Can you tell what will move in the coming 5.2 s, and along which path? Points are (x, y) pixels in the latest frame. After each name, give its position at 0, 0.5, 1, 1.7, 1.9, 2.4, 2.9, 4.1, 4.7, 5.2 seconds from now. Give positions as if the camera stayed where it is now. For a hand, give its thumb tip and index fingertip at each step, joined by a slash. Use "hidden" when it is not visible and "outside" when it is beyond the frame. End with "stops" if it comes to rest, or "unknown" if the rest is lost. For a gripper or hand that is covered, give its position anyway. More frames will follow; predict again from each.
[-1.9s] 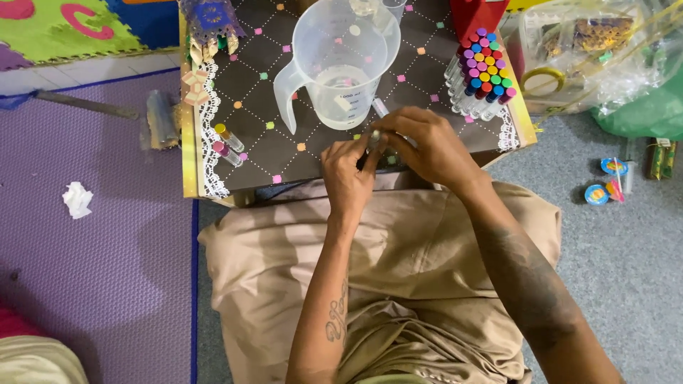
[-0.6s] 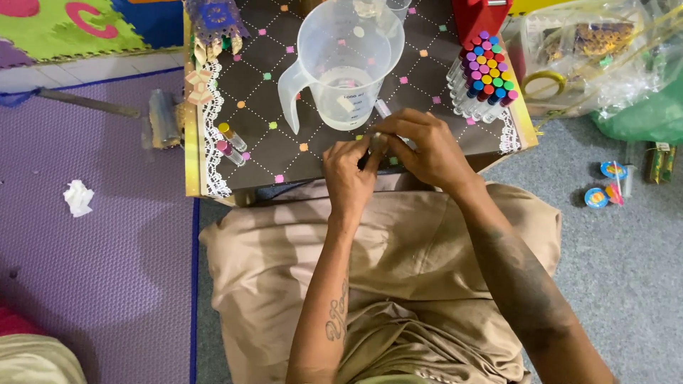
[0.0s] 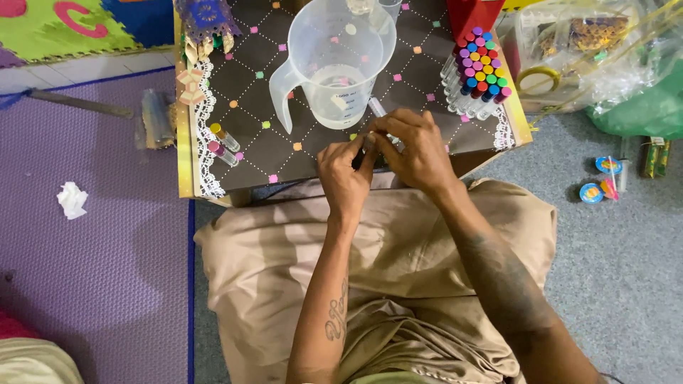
small clear roller bottle: (364, 150) (363, 146) (362, 149) (362, 150) (361, 150) (360, 150) (360, 150) (359, 143) (383, 154) (382, 164)
green bottle cap: hidden hidden hidden hidden hidden hidden hidden (404, 118) (402, 123) (394, 146)
left hand: (377, 143)/(369, 142) (372, 146)/(367, 136) (374, 144)/(367, 139) (370, 146)/(372, 137) (373, 138)/(367, 139) (372, 142)/(364, 137) (370, 141)/(367, 141) (367, 144)/(363, 127) (393, 164)/(392, 147) (394, 163)/(397, 149)
right hand: (373, 135)/(371, 130) (373, 142)/(366, 132) (367, 135)/(363, 133) (373, 138)/(369, 135) (371, 136)/(368, 134) (372, 142)/(364, 125) (368, 139)/(367, 134) (407, 122)/(403, 107) (411, 123)/(398, 99) (401, 142)/(386, 126)

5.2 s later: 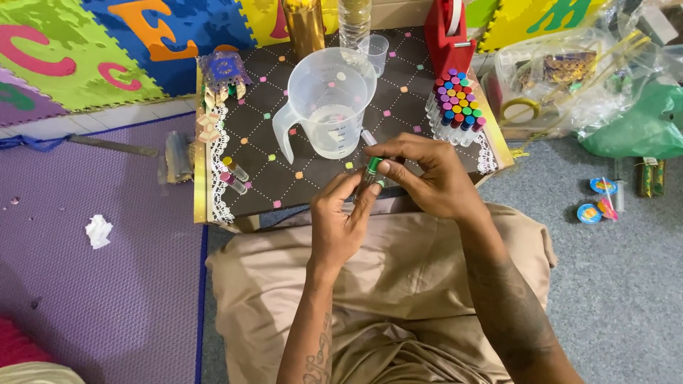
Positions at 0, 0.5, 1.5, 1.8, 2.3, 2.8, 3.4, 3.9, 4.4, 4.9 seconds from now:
green bottle cap: (374, 166) (383, 169) (380, 172) (385, 175) (370, 168) (365, 168) (367, 171) (370, 173) (376, 172) (365, 176)
left hand: (376, 182)/(378, 170) (383, 190)/(386, 178) (381, 189)/(385, 179) (378, 189)/(379, 183) (376, 180)/(371, 171) (369, 182)/(367, 175) (374, 183)/(371, 175) (376, 187)/(373, 180) (372, 184)/(371, 179) (374, 191)/(365, 173)
right hand: (379, 163)/(365, 150) (445, 157)/(388, 144) (372, 173)/(361, 169) (364, 197)/(383, 175) (366, 169)/(364, 163) (369, 165)/(353, 152) (373, 164)/(356, 152) (386, 187)/(365, 152) (364, 180)/(374, 174) (380, 181)/(362, 162)

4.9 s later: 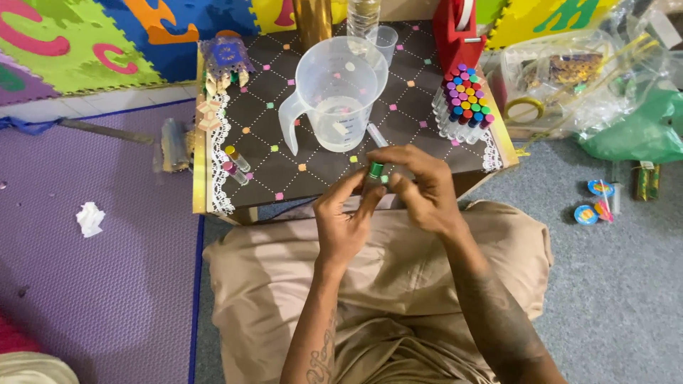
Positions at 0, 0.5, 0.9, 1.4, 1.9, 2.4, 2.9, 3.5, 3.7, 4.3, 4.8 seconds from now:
small clear roller bottle: (369, 186) (365, 188) (363, 186) (359, 188) (355, 190) (257, 198) (220, 204) (226, 187) stops
green bottle cap: (376, 170) (370, 173) (368, 171) (368, 173) (367, 171) (254, 184) (215, 188) (214, 177) stops
left hand: (383, 185)/(376, 167) (379, 182)/(376, 168) (379, 188)/(366, 168) (377, 190)/(361, 173) (371, 187)/(360, 179) (269, 192)/(254, 188) (234, 191)/(222, 188) (235, 189)/(222, 184) (236, 189)/(222, 184) (293, 192)/(285, 198) (382, 155)/(376, 162)
right hand: (391, 175)/(372, 155) (379, 168)/(372, 161) (377, 168)/(367, 154) (371, 169)/(366, 160) (362, 173)/(366, 171) (367, 189)/(367, 165) (380, 189)/(382, 179) (378, 191)/(382, 182) (379, 191)/(380, 184) (447, 164)/(461, 162) (479, 135)/(500, 108)

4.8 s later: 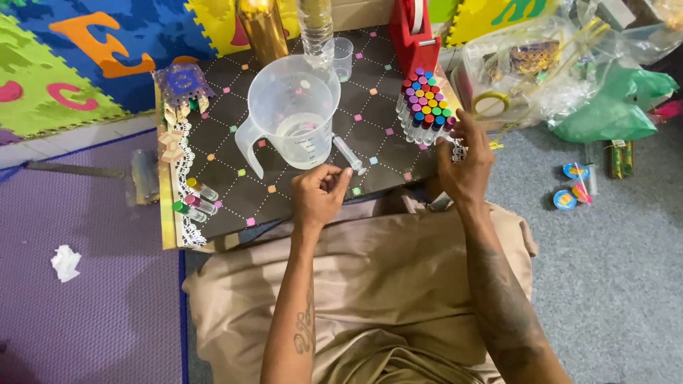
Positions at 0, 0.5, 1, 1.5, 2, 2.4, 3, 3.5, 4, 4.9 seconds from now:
small clear roller bottle: (441, 134) (444, 149) (332, 171) (335, 173) (331, 173) (325, 177) (326, 170) (324, 171) (323, 176) (334, 178)
pink bottle cap: (451, 122) (464, 134) (347, 159) (352, 161) (351, 161) (344, 164) (362, 151) (371, 152) stops
clear plastic syringe: (349, 155) (349, 155) (344, 136) (356, 141) stops
left hand: (349, 170)/(343, 178) (353, 178)/(343, 176) (348, 170)/(348, 161) (348, 173)/(348, 164) (350, 174)/(344, 160) (341, 176)/(338, 165) (335, 172)/(333, 161) (334, 173)/(331, 165) (336, 173)/(334, 172) (341, 177)/(339, 174)
right hand: (444, 139)/(459, 111) (457, 141)/(472, 123) (349, 168)/(352, 147) (353, 156)/(357, 175) (362, 155)/(349, 149) (344, 169)/(341, 150) (365, 153)/(361, 144) (367, 156)/(370, 148) (358, 170)/(356, 150) (345, 172)/(341, 168)

